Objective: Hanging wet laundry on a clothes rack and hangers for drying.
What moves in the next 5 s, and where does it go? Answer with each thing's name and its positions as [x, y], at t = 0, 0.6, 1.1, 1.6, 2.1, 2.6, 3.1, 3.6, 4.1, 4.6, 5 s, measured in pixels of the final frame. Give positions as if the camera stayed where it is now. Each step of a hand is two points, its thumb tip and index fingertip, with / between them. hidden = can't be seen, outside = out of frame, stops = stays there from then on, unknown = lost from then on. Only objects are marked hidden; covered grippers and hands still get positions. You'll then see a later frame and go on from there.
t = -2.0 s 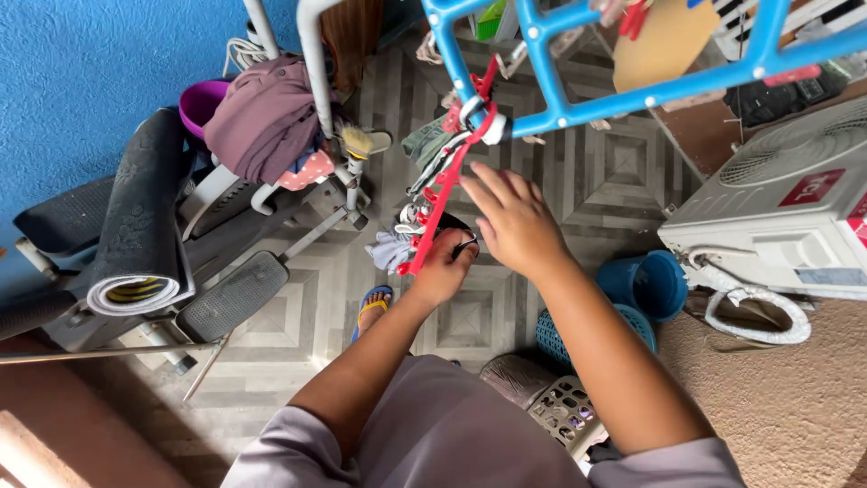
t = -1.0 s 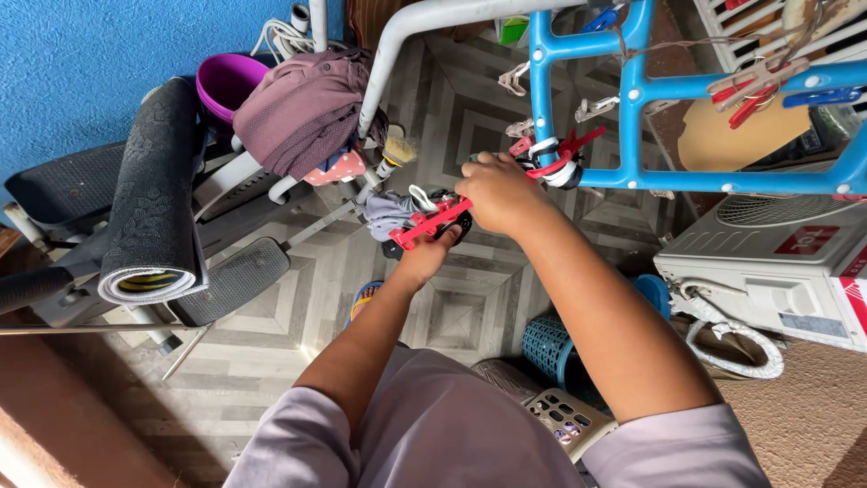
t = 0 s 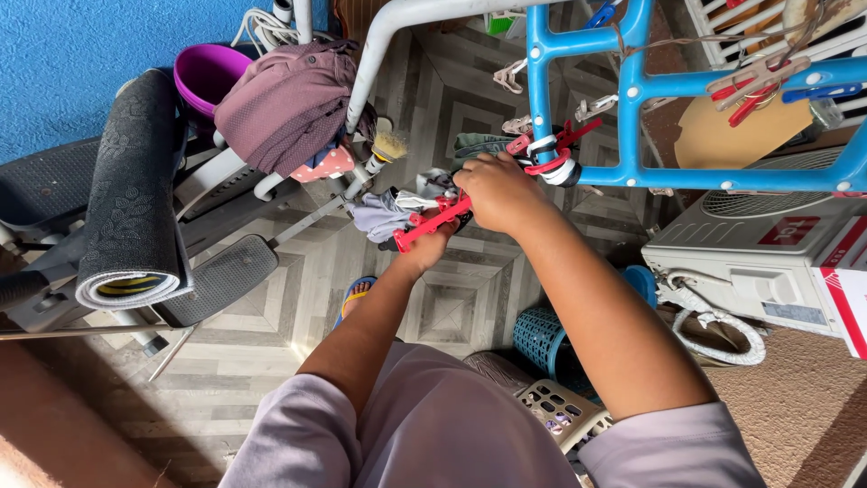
small black underwear: [458, 221] [451, 241] [440, 223] [416, 196] stops
red garment: hidden hidden hidden hidden [531, 484] [531, 484] [531, 484] [531, 484] [531, 484] [581, 448] [590, 435]
white garment: hidden hidden hidden hidden [540, 463] [540, 463] [540, 463] [540, 463] [550, 458] [580, 415] [600, 418]
large black garment: hidden hidden hidden hidden [580, 454] [580, 454] [580, 454] [572, 444] outside stops
left hand: [456, 222]/[455, 219] [447, 227]/[450, 228] [443, 215]/[444, 208] [508, 277]/[506, 272] [603, 389]/[607, 379] [616, 447]/[624, 437] [604, 441]/[610, 431] [606, 445]/[612, 436] [601, 449]/[602, 441] [590, 446]/[594, 436] [584, 447]/[590, 438]
right hand: [480, 201]/[467, 193] [484, 207]/[470, 203] [479, 208]/[457, 182] [575, 309]/[581, 302] outside [561, 481]/[563, 478] [534, 422]/[532, 423] [530, 450]/[534, 445] [551, 460]/[562, 472] [568, 428]/[576, 428] [488, 437]/[482, 438]

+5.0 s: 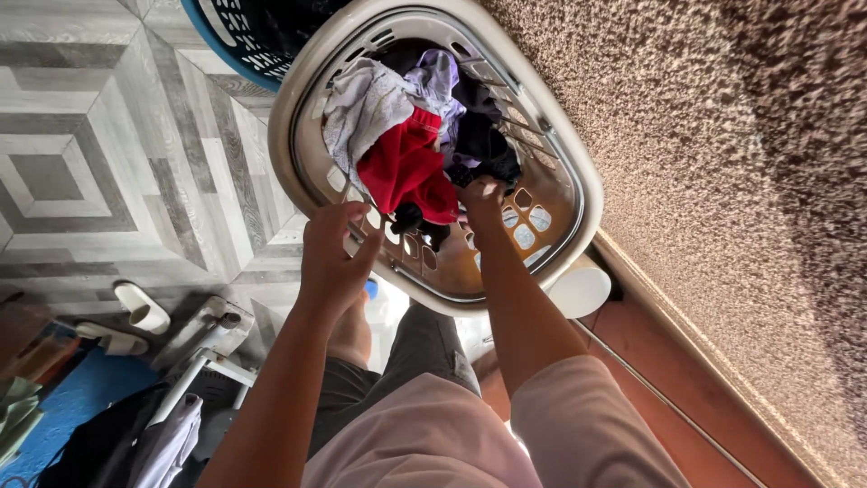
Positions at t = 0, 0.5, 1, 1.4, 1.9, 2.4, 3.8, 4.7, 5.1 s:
olive green underwear: hidden hidden hidden hidden [500, 155] [494, 141] outside hidden outside
large black garment: [484, 149] [484, 149] [450, 157] [445, 165] stops
taupe garment with cream band: hidden hidden [504, 164] [504, 164] [481, 162] [493, 173] [493, 173] [493, 173] hidden
left hand: [378, 236]/[366, 208] [375, 244]/[362, 211] [376, 246]/[364, 208] [372, 246]/[363, 213] [372, 250]/[364, 215] [373, 260]/[367, 222] outside outside outside
right hand: [458, 198]/[464, 194] [441, 162]/[463, 139] [427, 178]/[434, 172] [451, 179]/[474, 166] [461, 170]/[468, 161] [472, 159]/[483, 145] outside unknown

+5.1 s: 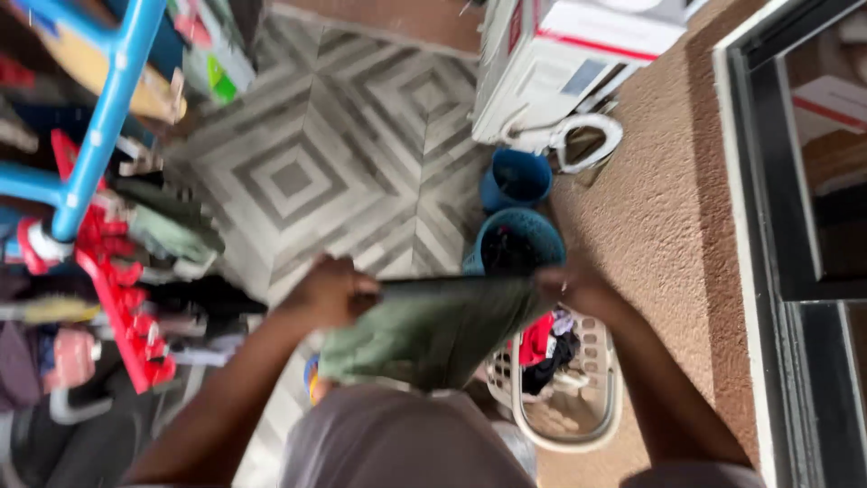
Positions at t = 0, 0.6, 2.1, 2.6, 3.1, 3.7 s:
red clip hanger: [102, 264] [102, 264] [115, 244] [121, 245] [142, 256] [147, 261]
olive green underwear: [427, 325] [314, 263] [269, 271] [271, 281] [261, 274] [264, 279]
left hand: [374, 307]/[373, 302] [332, 308]/[329, 295] [131, 271]/[115, 258] [153, 267]/[138, 271] [155, 274]/[148, 274] [162, 276]/[158, 275]
right hand: [543, 293]/[538, 288] [347, 303]/[339, 285] [218, 245]/[218, 243] [211, 260]/[210, 258] [190, 261]/[184, 260] [181, 259]/[173, 256]

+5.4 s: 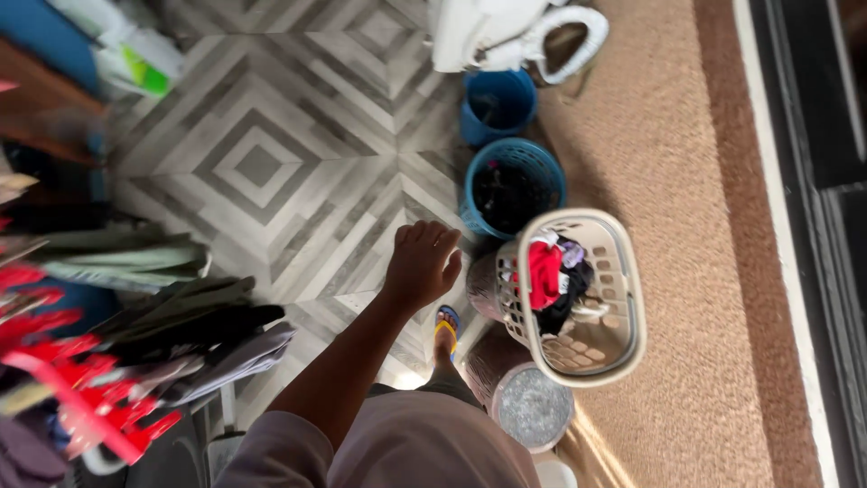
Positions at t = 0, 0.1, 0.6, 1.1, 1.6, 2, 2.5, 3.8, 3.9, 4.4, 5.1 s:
mint green lettered underwear: hidden hidden hidden hidden hidden hidden hidden [719, 321] [700, 331] [496, 328] [40, 470]
large black garment: [566, 296] [566, 296] [566, 296] [566, 296] [563, 253] [557, 279] [557, 279] hidden hidden hidden hidden
taupe garment with cream band: [589, 312] [589, 312] [589, 312] [589, 312] [570, 296] [543, 328] [538, 336] [564, 325] stops
left hand: [456, 256]/[457, 238] [486, 256]/[488, 238] [546, 267]/[552, 249] [550, 277]/[557, 262] [563, 298]/[575, 280] [532, 269]/[540, 265] [551, 266]/[557, 259] [701, 306]/[691, 292] [697, 315]/[678, 300] [359, 280]/[344, 270] [122, 440]/outside
right hand: [769, 474]/[779, 469] [746, 448]/[754, 442] [579, 320]/[581, 318] [544, 314]/[553, 320] [535, 305]/[533, 295] [557, 312]/[556, 311] [542, 299]/[537, 295] [743, 349]/[760, 318] [731, 345]/[744, 323] [682, 298]/[680, 276] [234, 354]/[248, 353]

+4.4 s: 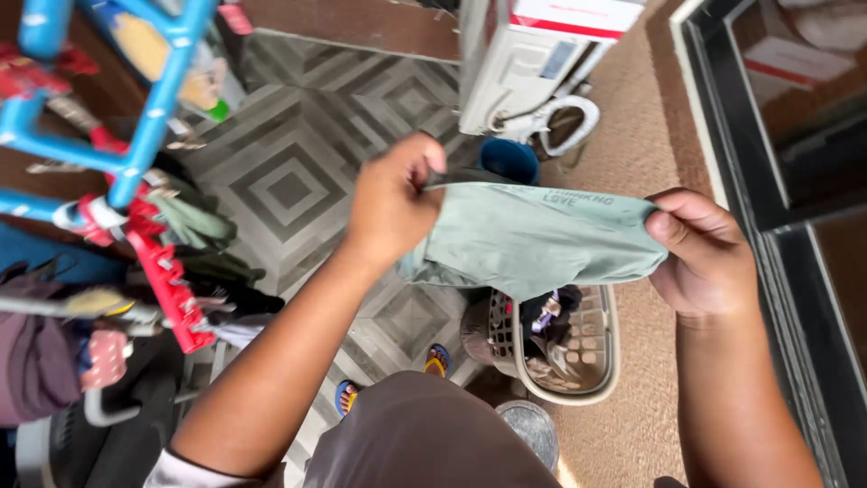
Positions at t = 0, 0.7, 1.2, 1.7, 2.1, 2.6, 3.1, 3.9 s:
mint green lettered underwear: [535, 237] [205, 279] [320, 223] [338, 226] [331, 212] [300, 297] [328, 278] [265, 312]
left hand: [445, 194]/[443, 178] [305, 234]/[284, 173] [178, 239]/[163, 193] [155, 264]/[153, 222] [175, 254]/[160, 222] [290, 248]/[274, 223] [261, 301]/[252, 296] [275, 304]/[274, 293]
right hand: [659, 226]/[657, 209] [343, 239]/[358, 234] [452, 126]/[452, 122] [514, 151]/[518, 134] [495, 162]/[504, 149] [331, 278]/[332, 235] [400, 188]/[390, 174] [317, 295]/[295, 270]

